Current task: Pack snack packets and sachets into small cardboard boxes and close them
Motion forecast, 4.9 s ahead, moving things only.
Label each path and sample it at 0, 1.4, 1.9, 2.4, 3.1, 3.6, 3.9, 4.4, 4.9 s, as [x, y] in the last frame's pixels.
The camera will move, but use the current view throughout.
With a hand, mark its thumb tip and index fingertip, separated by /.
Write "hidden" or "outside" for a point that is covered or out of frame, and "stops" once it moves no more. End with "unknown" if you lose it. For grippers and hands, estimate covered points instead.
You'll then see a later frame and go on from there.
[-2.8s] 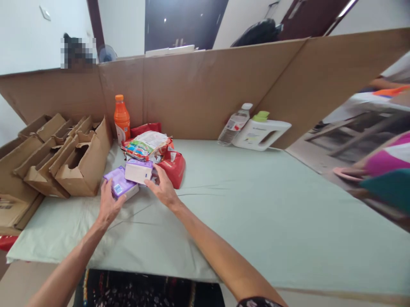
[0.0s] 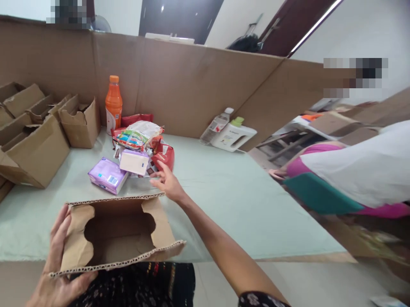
small cardboard box: [117, 235] [165, 201] [145, 188] [150, 187] [148, 186] [153, 191] [153, 195] stops
red and white rice cracker bag: [140, 136] [140, 136] [140, 136] [140, 136] [161, 90] [185, 127] [171, 137] [161, 160] [171, 182]
left hand: [92, 256]/[70, 217] [134, 219]/[122, 188] [121, 204]/[112, 182] [121, 207]/[112, 183] [111, 207]/[102, 182] [144, 202]/[139, 189] unknown

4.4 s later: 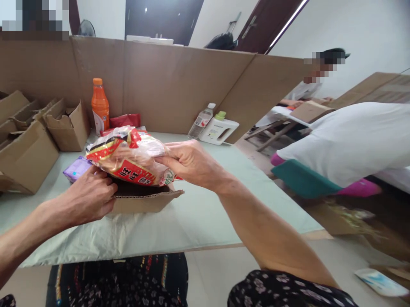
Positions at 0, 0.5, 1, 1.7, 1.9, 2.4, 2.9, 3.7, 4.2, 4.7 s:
small cardboard box: [141, 198] [140, 195] [137, 188] [139, 186] [141, 181] [137, 184] [136, 185] [137, 184] [211, 180] [253, 145]
red and white rice cracker bag: [131, 158] [144, 178] [134, 186] [134, 186] [139, 180] [139, 180] hidden hidden hidden hidden
left hand: [112, 197]/[107, 201] [108, 197]/[104, 203] [104, 198]/[103, 202] [105, 196]/[112, 187] [107, 195]/[117, 188] [111, 189]/[112, 186] [112, 182]/[111, 158] [109, 184]/[119, 172] [159, 182]/[163, 160] [158, 203]/[165, 193]
right hand: [154, 156]/[169, 172] [166, 167]/[172, 179] [148, 181]/[145, 184] [140, 180]/[134, 185] [154, 161]/[143, 163] [169, 189]/[160, 187] [160, 184]/[151, 163] [153, 205]/[141, 176] [225, 194]/[219, 173] [256, 144]/[264, 137]

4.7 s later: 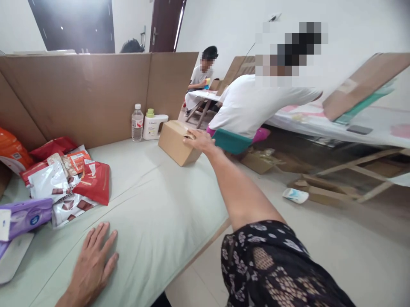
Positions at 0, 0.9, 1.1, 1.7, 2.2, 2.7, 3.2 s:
purple tissue pack: [12, 254] [12, 254] [12, 254] [3, 262] [78, 233] [96, 227] [96, 227]
purple tissue pack: [23, 217] [23, 217] [23, 217] [23, 225] [75, 178] [91, 181] [91, 181]
left hand: [112, 251]/[118, 233] outside/[99, 297] outside [8, 285]/outside [79, 263]/[54, 237] outside outside
right hand: [183, 140]/[187, 132] [106, 247]/[100, 237] [100, 264]/[91, 253] [33, 238]/[29, 211] [80, 193]/[77, 173] unknown

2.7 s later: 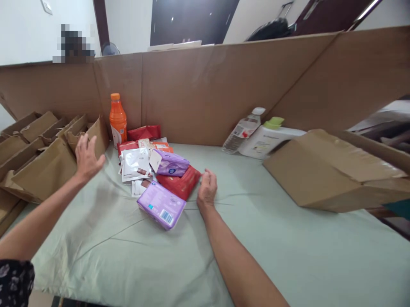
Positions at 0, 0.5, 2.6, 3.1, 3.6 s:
small cardboard box: [88, 141] [95, 159] hidden [104, 237] [99, 239]
purple tissue pack: [161, 205] [161, 205] [191, 233] [242, 208] [105, 225]
left hand: [104, 157]/[97, 137] [81, 164]/[82, 161] unknown

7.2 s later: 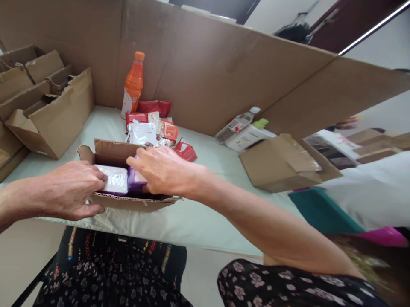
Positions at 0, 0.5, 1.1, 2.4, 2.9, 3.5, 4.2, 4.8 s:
small cardboard box: hidden [132, 169] [135, 174] [327, 205] [384, 213] [336, 181] stops
small cardboard box: [53, 119] [53, 119] [53, 119] [53, 119] [53, 119] [53, 119] [59, 123] [147, 184]
purple tissue pack: [138, 177] [146, 182] [146, 182] hidden hidden hidden hidden hidden
right hand: [148, 182]/[134, 170] [154, 173]/[147, 170] [160, 165]/[154, 176] [225, 229]/[212, 200] [358, 227]/[369, 213] [224, 205]/[221, 197] [168, 197]/[165, 187] [170, 196]/[166, 187]

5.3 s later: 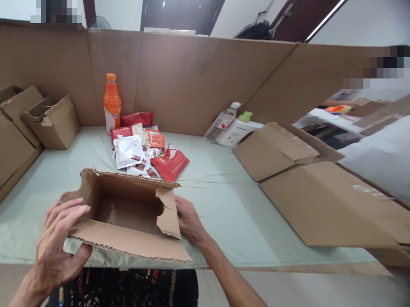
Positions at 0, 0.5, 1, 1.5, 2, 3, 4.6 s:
small cardboard box: [125, 213] [129, 211] [128, 210] [127, 205] [127, 205] [138, 209] [136, 218]
red snack packet: [170, 164] [170, 164] [173, 153] [220, 154] [256, 169] [157, 164] [130, 213]
left hand: [83, 232]/[88, 209] [92, 228]/[101, 211] [95, 227]/[105, 204] unknown
right hand: [166, 211]/[162, 202] [175, 195]/[169, 190] [175, 167]/[171, 159] [251, 153]/[249, 150] unknown

